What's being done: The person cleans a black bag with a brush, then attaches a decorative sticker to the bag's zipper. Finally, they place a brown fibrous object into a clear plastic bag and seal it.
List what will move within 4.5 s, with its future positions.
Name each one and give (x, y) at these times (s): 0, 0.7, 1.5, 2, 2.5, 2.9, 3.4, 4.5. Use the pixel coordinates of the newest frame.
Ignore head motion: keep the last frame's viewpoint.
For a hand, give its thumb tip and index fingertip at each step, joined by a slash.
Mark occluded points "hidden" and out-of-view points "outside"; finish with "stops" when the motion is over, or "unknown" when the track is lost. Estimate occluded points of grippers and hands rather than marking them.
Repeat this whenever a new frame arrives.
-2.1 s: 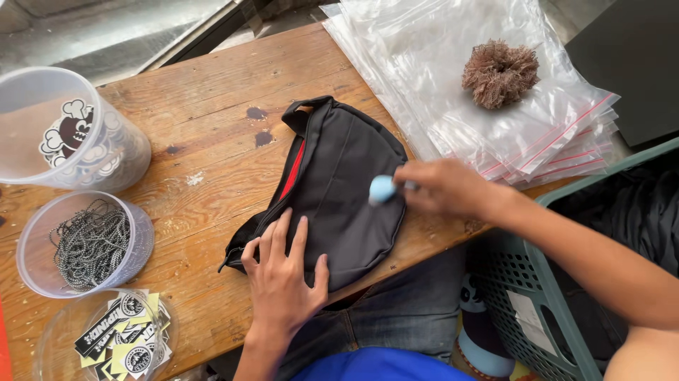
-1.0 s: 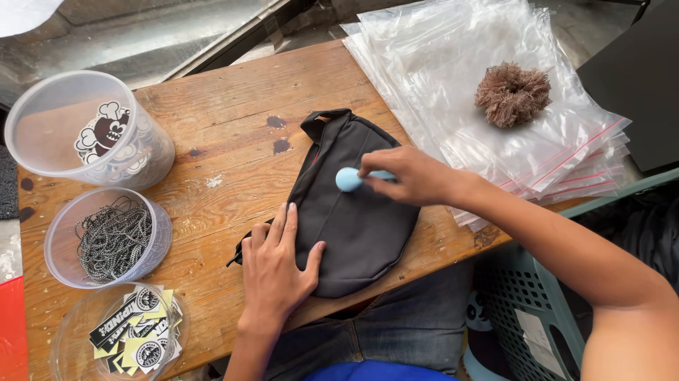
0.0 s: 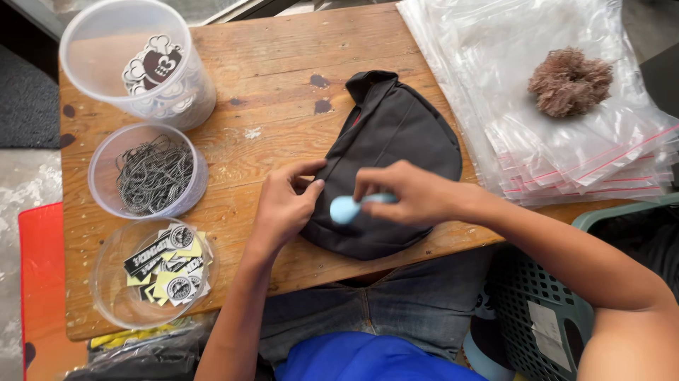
black waist bag: (387, 164) (381, 159) (385, 163) (389, 164) (393, 166) (387, 166) (385, 166) (379, 18)
light blue brush: (363, 204) (349, 234) (431, 229) (491, 166) (417, 88) (458, 123) (477, 199) (524, 123)
left hand: (321, 183)/(326, 160) (322, 175)/(327, 159) (316, 175)/(328, 162) (321, 176)/(330, 165) (367, 182)/(375, 140) (366, 183)/(368, 141) (362, 186)/(365, 142) (259, 130)/(329, 110)
right hand: (369, 209)/(356, 199) (356, 241)/(349, 237) (440, 232)/(435, 228) (499, 173)/(497, 164) (420, 89)/(416, 82) (463, 127)/(456, 124) (475, 205)/(471, 193) (476, 79)/(543, 99)

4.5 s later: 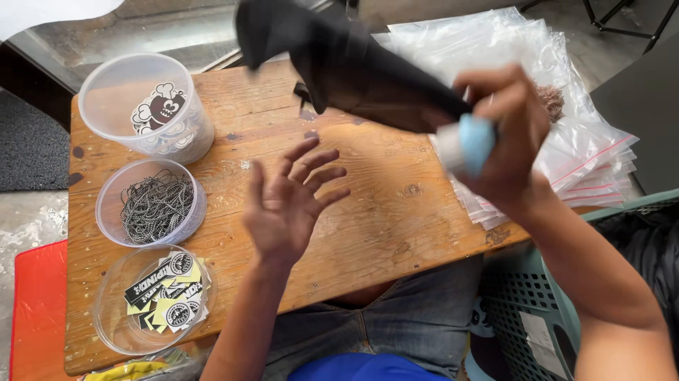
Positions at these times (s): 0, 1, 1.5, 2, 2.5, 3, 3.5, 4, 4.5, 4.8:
black waist bag: (350, 69) (372, 185) (365, 180) (357, 180) (349, 180) (345, 178) (354, 196) (362, 210) (365, 218) (358, 224)
light blue brush: (472, 143) (419, 126) (393, 93) (402, 100) stops
left hand: (256, 160)/(316, 141) (323, 237)/(311, 212) (335, 265)/(306, 217) (328, 263)/(310, 248) (289, 255)/(292, 259) (287, 258)/(295, 262) (292, 260)/(284, 261) (275, 251)/(256, 217) (267, 216)/(264, 183) (392, 199)/(403, 179)
right hand: (430, 111)/(483, 124) (416, 139)/(427, 138) (393, 104)/(394, 88) (333, 181)/(317, 183) (309, 240)/(307, 240) (302, 243)/(295, 233) (339, 122)/(341, 100) (374, 126)/(379, 112) (401, 145)/(394, 135) (400, 151)/(396, 141)

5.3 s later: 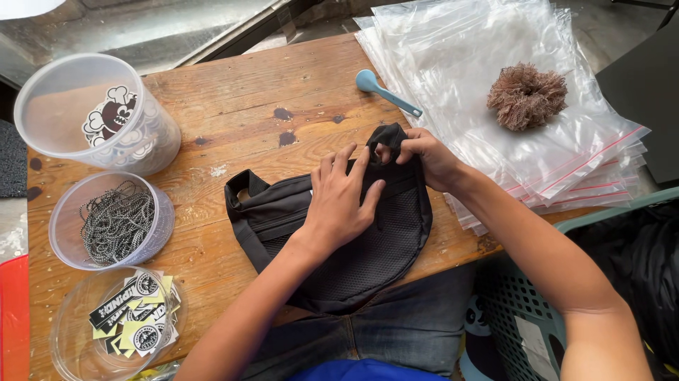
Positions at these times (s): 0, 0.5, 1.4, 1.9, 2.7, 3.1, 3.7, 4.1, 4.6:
black waist bag: (339, 233) (338, 233) (289, 169) (289, 173) (278, 179) (278, 182) (283, 181) (286, 181) (267, 201)
light blue brush: (387, 94) (387, 94) (387, 94) (387, 94) (394, 130) (399, 128) stops
left hand: (379, 184)/(367, 150) (380, 173)/(378, 151) (340, 258)/(326, 235) (332, 248)/(340, 225) (323, 253)/(316, 256) (312, 251)/(313, 250) (310, 250)/(313, 249) (279, 267)/(274, 249) (146, 330)/(143, 320)
right hand: (396, 160)/(386, 153) (395, 153)/(384, 148) (344, 243)/(340, 227) (347, 245)/(351, 214) (408, 155)/(403, 142) (328, 224)/(322, 216) (323, 255)/(322, 249) (323, 245)/(327, 237) (199, 239)/(199, 232)

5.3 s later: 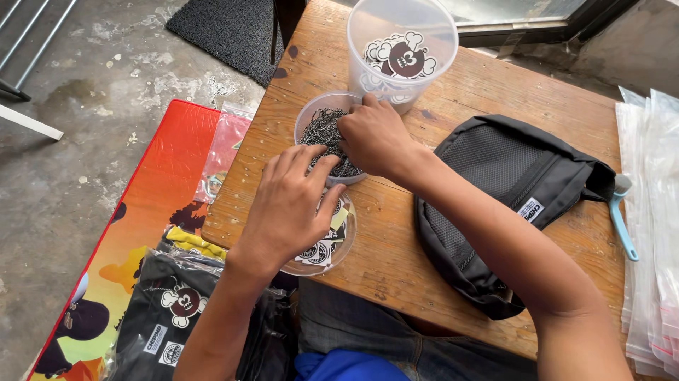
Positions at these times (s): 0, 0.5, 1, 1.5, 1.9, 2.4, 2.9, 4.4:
black-and-white tag string: hidden (357, 96) (463, 21) hidden hidden hidden hidden (570, 266)
skull-and-crossbones sticker tag: (404, 58) (404, 58) (404, 58) (404, 61) (408, 58) (403, 61) (508, 57) (548, 276)
left hand: (339, 186)/(338, 158) (342, 163)/(339, 139) (400, 122)/(408, 65) (390, 133)/(405, 72) (397, 132)/(405, 71) (394, 135)/(407, 70) (488, 199)/(500, 143) (560, 275)/(550, 285)
right hand: (344, 144)/(350, 138) (366, 79)/(377, 78) outside (416, 55)/(426, 52) (414, 58)/(439, 41) (417, 52)/(422, 45) (545, 50)/(566, 62) (572, 271)/(576, 274)

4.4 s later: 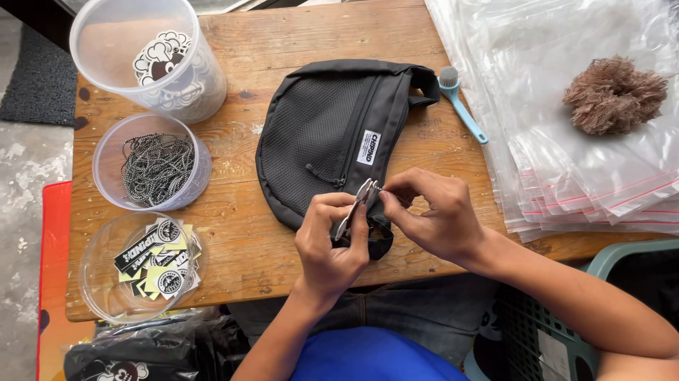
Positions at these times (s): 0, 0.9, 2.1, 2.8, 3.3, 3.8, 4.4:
black-and-white tag string: (377, 188) hidden (392, 158) hidden hidden hidden hidden
skull-and-crossbones sticker tag: (355, 208) (362, 209) (355, 165) (357, 176) (360, 179) (367, 177) (365, 180)
left hand: (361, 204)/(353, 219) (355, 211)/(358, 217) (331, 185)/(347, 168) (361, 227)/(360, 219) (361, 218)/(358, 223) (359, 223)/(360, 227) (360, 218)/(358, 220)
right hand: (383, 192)/(383, 194) (381, 202)/(371, 198) (408, 151)/(403, 152) (378, 197)/(382, 201) (378, 223)/(384, 222) (375, 221)/(382, 219) (375, 222)/(387, 222)

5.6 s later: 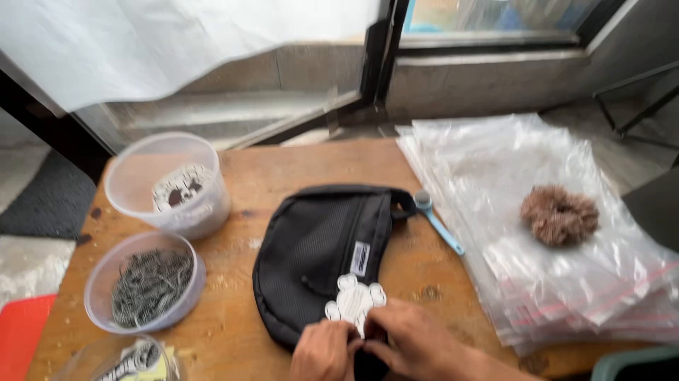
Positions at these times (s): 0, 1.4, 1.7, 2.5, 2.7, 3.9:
left hand: (360, 335)/(352, 333) (358, 341)/(354, 342) (352, 334)/(350, 338) (356, 350)/(355, 349) (361, 354)/(357, 354) (360, 322)/(359, 325)
right hand: (365, 343)/(372, 334) (375, 348)/(372, 343) (390, 339)/(374, 340) (377, 308)/(378, 298) (360, 328)/(359, 319) (370, 318)/(368, 315)

